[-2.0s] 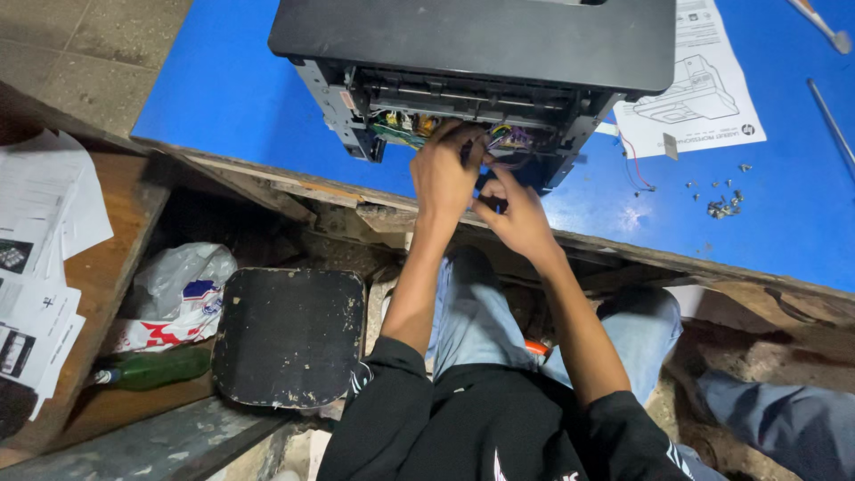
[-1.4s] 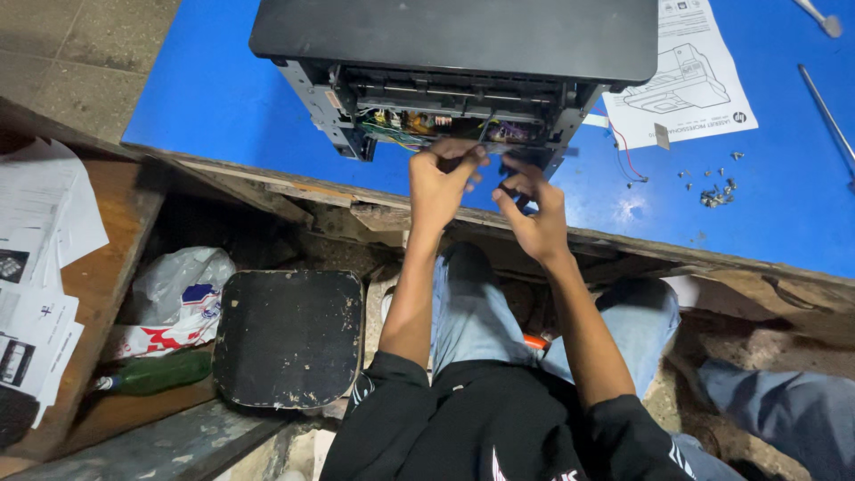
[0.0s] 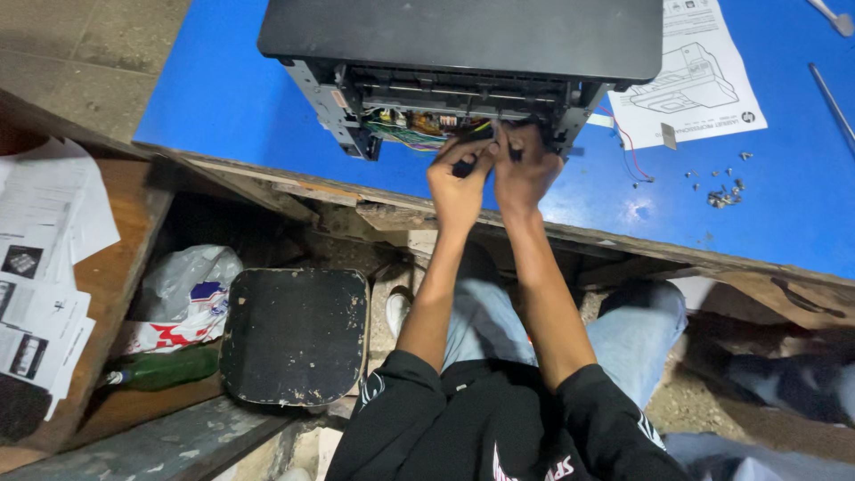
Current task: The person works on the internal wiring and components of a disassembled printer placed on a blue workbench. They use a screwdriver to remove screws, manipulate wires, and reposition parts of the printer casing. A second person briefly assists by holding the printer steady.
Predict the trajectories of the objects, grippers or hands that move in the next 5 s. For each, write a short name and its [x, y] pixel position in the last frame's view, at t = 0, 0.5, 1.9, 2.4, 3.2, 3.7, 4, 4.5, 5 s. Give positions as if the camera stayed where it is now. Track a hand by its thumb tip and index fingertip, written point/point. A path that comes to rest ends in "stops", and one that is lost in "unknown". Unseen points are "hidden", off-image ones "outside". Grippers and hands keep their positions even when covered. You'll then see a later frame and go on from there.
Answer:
left hand: [493, 149]/[489, 139] [505, 131]/[505, 126] [509, 160]/[510, 131] [515, 174]/[509, 129] [511, 167]/[508, 138] [493, 161]/[490, 148] [493, 173]/[478, 173] [545, 163]/[537, 131] [521, 140]/[524, 137]
right hand: [497, 127]/[507, 130] [523, 166]/[525, 153] [520, 169]/[519, 134] [525, 163]/[522, 132] [532, 167]/[520, 132] [516, 175]/[519, 134] [510, 184]/[518, 137] [539, 180]/[554, 180] [536, 175]/[551, 178]

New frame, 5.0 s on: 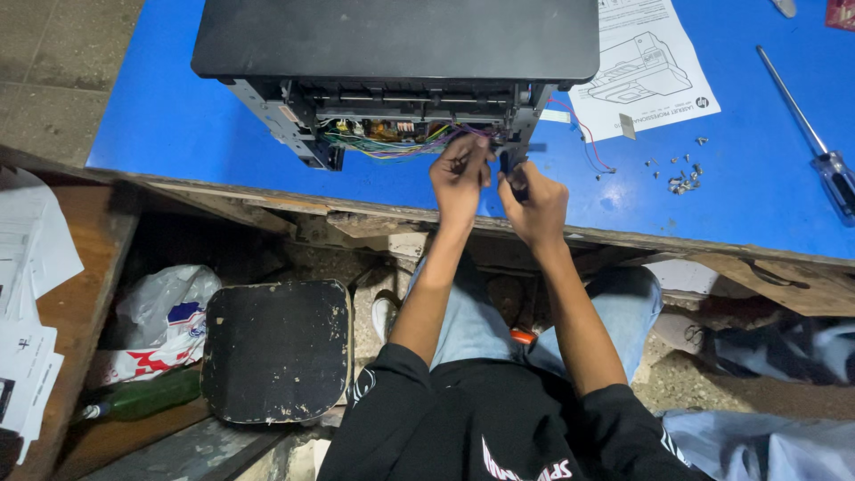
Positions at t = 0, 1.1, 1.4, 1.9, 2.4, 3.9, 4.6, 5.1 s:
bundle of multicolored wires: [444, 135] [444, 136] [440, 135] [432, 137] [434, 134] [428, 144] stops
left hand: [482, 143]/[486, 139] [485, 150]/[489, 137] [473, 147]/[472, 139] [476, 142]/[470, 134] [471, 159]/[458, 140] [475, 142]/[472, 147] [465, 147]/[453, 145] [470, 151]/[458, 145]
right hand: [500, 176]/[514, 179] [497, 178]/[507, 173] [497, 178]/[505, 174] [496, 179]/[510, 177] [496, 181]/[502, 158] [484, 178]/[496, 140] [486, 184]/[506, 162] [492, 192]/[510, 172]

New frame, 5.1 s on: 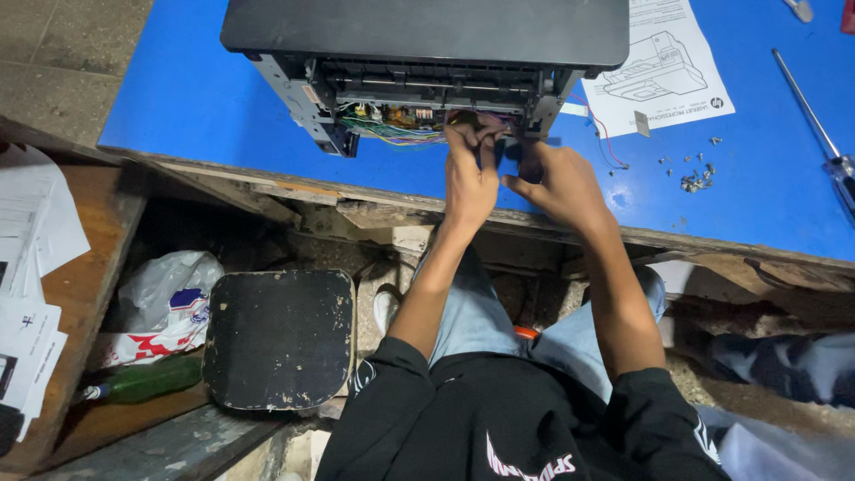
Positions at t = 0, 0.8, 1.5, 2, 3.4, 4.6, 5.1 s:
left hand: [485, 140]/[474, 134] [497, 149]/[484, 136] [504, 146]/[491, 132] [501, 152]/[489, 133] [495, 159]/[487, 148] [488, 150]/[479, 128] [485, 143]/[478, 120]
right hand: [506, 183]/[525, 164] [518, 176]/[536, 165] [525, 166]/[540, 155] [523, 171]/[518, 129] [525, 176]/[526, 133] [505, 182]/[521, 134] [511, 180]/[515, 132]

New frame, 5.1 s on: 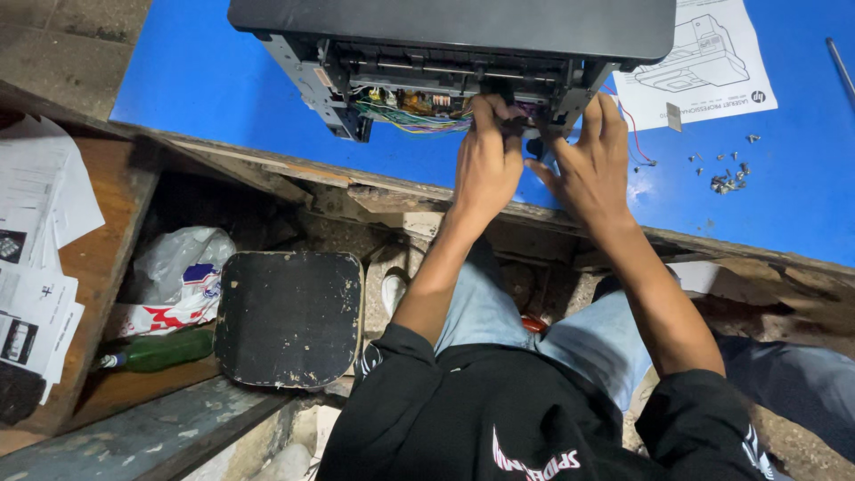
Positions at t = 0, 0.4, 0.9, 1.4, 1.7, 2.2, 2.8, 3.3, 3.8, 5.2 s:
bundle of multicolored wires: [466, 114] [478, 114] [475, 109] [479, 108] [477, 114] [474, 114] [467, 114] [461, 105] [484, 109] [480, 104]
left hand: [508, 131]/[501, 106] [519, 139]/[515, 107] [519, 134]/[495, 120] [515, 142]/[481, 124] [515, 147]/[494, 128] [516, 155]/[500, 132] [517, 151]/[529, 136] [514, 126]/[516, 119] [524, 143]/[518, 119] [520, 117]/[528, 127]
right hand: [533, 170]/[540, 120] [549, 149]/[559, 127] [516, 170]/[549, 118] [529, 174]/[546, 150] [524, 173]/[540, 153] [525, 175]/[534, 168] [532, 150]/[547, 150] [525, 132]/[540, 122] [530, 127]/[535, 122] [526, 130]/[540, 116]

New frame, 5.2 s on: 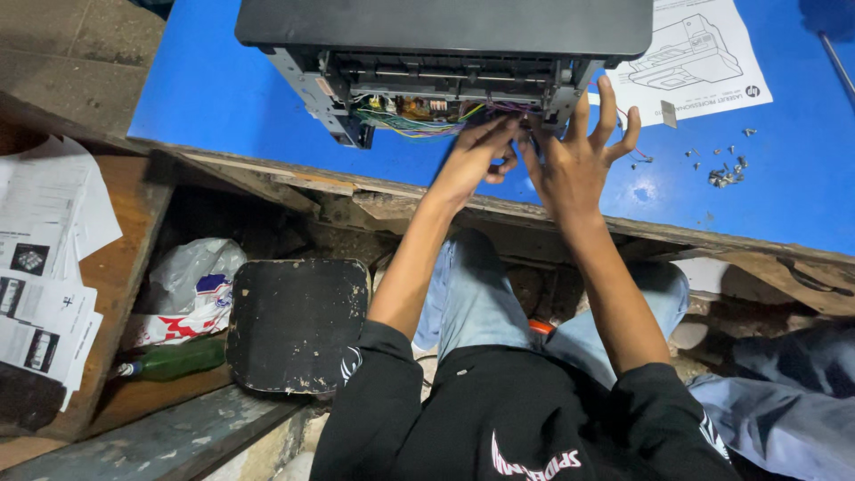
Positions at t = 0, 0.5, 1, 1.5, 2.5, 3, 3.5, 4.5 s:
black laser printer: [442, 51] [442, 51] [442, 51] [442, 51] [442, 51] [442, 51] [442, 51] [422, 36]
bundle of multicolored wires: [473, 114] [473, 115] [472, 114] [473, 115] [473, 115] [452, 118] [460, 113] [460, 113]
left hand: [512, 125]/[521, 134] [511, 131]/[523, 132] [514, 126]/[520, 146] [483, 144]/[490, 125] [459, 148]/[440, 133] [427, 136]/[427, 126] [396, 126]/[361, 110] [423, 68]/outside
right hand: [519, 137]/[532, 123] [519, 138]/[534, 118] [521, 143]/[537, 114] [523, 157]/[535, 125] [544, 148]/[567, 133] [544, 153]/[556, 143] [543, 149]/[554, 136] [529, 151]/[539, 129]

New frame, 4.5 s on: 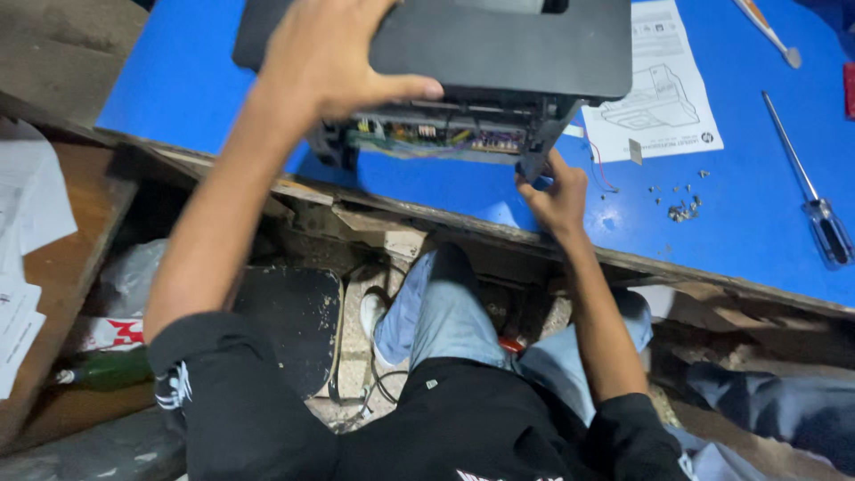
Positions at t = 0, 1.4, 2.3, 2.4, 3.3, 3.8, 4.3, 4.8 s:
black laser printer: [430, 61] [364, 46] [412, 70] stops
long screwdriver with dark handle: [808, 183] [808, 183] outside outside outside [757, 325] [626, 308] [631, 314]
small metal screw: hidden hidden hidden hidden hidden [549, 202] [532, 223] [532, 222]
left hand: [433, 93]/outside [527, 135]/[502, 65] unknown
right hand: [519, 176]/[529, 156] [711, 195]/[729, 184] [816, 243]/[844, 227] [812, 241]/[844, 227] [804, 244]/[835, 228] [695, 341]/[711, 329] [622, 368]/[636, 345] [616, 369]/[630, 345]

